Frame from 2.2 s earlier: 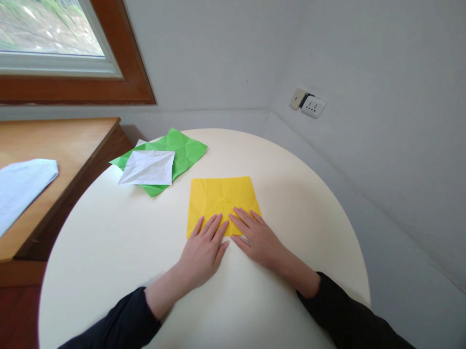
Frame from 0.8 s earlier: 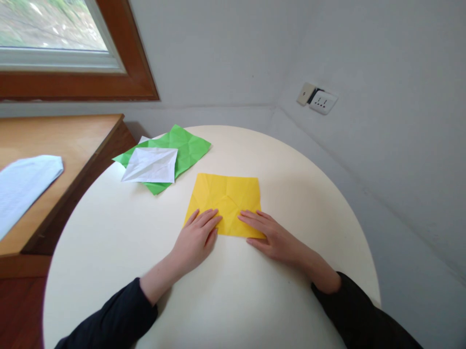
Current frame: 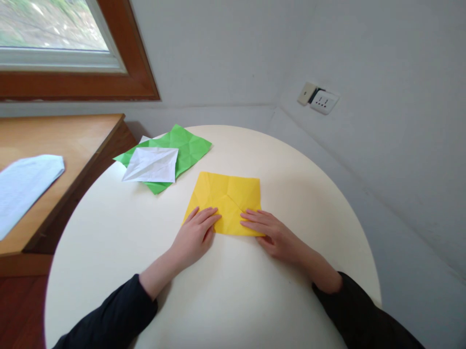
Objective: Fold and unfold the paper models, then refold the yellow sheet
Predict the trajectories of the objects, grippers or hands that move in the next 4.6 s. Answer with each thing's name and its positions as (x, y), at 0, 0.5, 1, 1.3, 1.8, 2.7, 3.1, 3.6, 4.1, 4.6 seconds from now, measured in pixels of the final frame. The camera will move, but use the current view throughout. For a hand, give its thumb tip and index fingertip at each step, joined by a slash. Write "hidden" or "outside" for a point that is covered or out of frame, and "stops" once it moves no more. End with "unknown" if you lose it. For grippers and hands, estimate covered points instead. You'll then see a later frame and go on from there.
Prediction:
yellow paper sheet: (226, 202) (228, 203) (232, 206) (235, 207) stops
left hand: (211, 226)/(222, 218) (230, 244)/(232, 223) (231, 252)/(238, 232) (231, 256)/(238, 236) (231, 258)/(235, 240) (228, 251)/(239, 236) (236, 266)/(246, 237) (236, 266)/(245, 239) (236, 260)/(244, 239) (250, 252)/(253, 235)
right hand: (260, 234)/(238, 224) (251, 234)/(238, 231) (252, 230)/(243, 224) (252, 225)/(246, 211) (250, 223)/(247, 209) (250, 222)/(242, 219) (249, 222)/(242, 219) (253, 220)/(247, 213) (267, 213)/(254, 205) (264, 217)/(248, 209)

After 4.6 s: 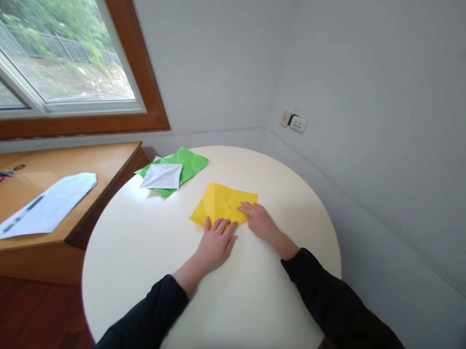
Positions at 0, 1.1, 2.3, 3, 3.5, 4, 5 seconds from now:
left hand: (235, 236)/(238, 224) (226, 230)/(228, 224) (228, 235)/(231, 224) (192, 212)/(204, 207) (207, 234)/(215, 238) (214, 221)/(215, 224) (220, 216)/(219, 214)
right hand: (249, 213)/(237, 208) (245, 213)/(238, 211) (247, 211)/(239, 208) (237, 224)/(225, 222) (238, 220)/(229, 218) (233, 222)/(224, 218) (232, 221)/(224, 217)

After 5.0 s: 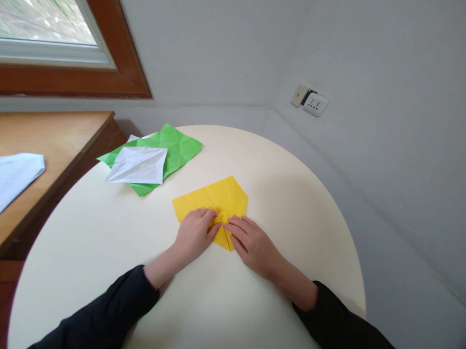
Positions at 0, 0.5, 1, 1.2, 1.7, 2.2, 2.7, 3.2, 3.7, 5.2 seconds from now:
left hand: (217, 223)/(215, 220) (216, 222)/(218, 214) (215, 222)/(218, 217) (214, 223)/(218, 219) (219, 227)/(228, 225) (219, 228)/(231, 223) (221, 234)/(231, 225) (221, 235)/(231, 227) (220, 234)/(231, 226) (214, 243)/(216, 229)
right hand: (233, 235)/(222, 228) (233, 235)/(222, 228) (233, 235)/(223, 228) (233, 235)/(223, 228) (234, 235)/(224, 229) (227, 241)/(224, 229) (226, 244)/(223, 229) (241, 227)/(232, 222) (244, 226)/(229, 221) (223, 249)/(211, 242)

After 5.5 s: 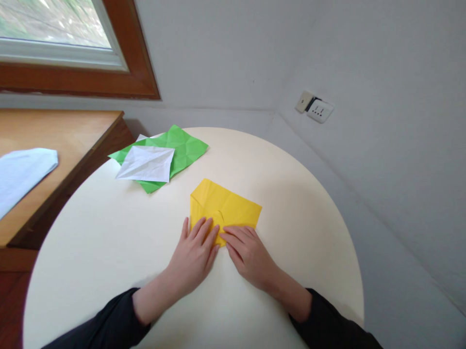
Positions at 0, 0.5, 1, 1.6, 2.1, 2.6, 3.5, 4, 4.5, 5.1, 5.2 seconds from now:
right hand: (228, 243)/(218, 237) (229, 242)/(219, 233) (229, 241)/(218, 234) (231, 241)/(217, 234) (228, 241)/(216, 235) (230, 223)/(234, 230) (229, 222)/(232, 227) (228, 223)/(231, 226) (228, 224)/(230, 226) (229, 231)/(234, 219) (237, 229)/(239, 218)

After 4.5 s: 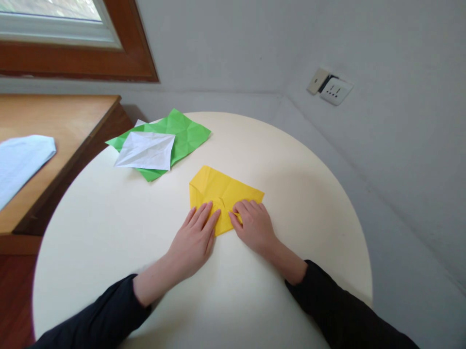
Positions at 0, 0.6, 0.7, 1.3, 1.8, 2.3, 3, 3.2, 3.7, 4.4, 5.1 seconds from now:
yellow paper sheet: (221, 201) (221, 201) (221, 201) (222, 201) (226, 213) (225, 218) (229, 231) stops
left hand: (213, 230)/(219, 212) (214, 230)/(219, 212) (213, 231)/(219, 212) (211, 232)/(219, 213) (205, 233)/(217, 218) (210, 228)/(219, 210) (211, 231)/(225, 217) (211, 231)/(226, 217) (211, 232)/(224, 223) (209, 233)/(223, 229) (209, 234)/(224, 229)
right hand: (232, 213)/(234, 215) (233, 220)/(238, 208) (242, 218)/(243, 208) (256, 226)/(242, 215) (237, 258)/(225, 243) (221, 269)/(208, 265) (232, 215)/(217, 211) (232, 216)/(218, 212) (223, 199)/(209, 193) (213, 206)/(200, 198) (212, 206)/(199, 198)

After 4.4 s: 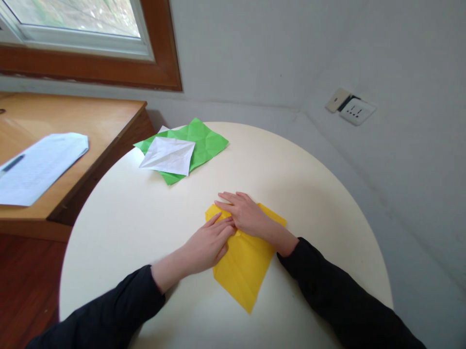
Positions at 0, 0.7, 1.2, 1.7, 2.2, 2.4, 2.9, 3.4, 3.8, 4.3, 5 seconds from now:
left hand: (221, 242)/(236, 239) (221, 242)/(236, 239) (223, 241)/(238, 235) (224, 238)/(236, 236) (225, 237)/(238, 234) (226, 237)/(239, 232) (227, 236)/(240, 230) (227, 236)/(237, 237) (227, 236)/(236, 239) (227, 236)/(230, 246) (227, 235)/(236, 239)
right hand: (227, 214)/(215, 205) (226, 214)/(213, 205) (253, 211)/(235, 202) (248, 225)/(233, 221) (244, 227)/(237, 224) (241, 226)/(236, 226) (239, 227)/(234, 231) (238, 228)/(235, 232) (236, 226)/(235, 229) stops

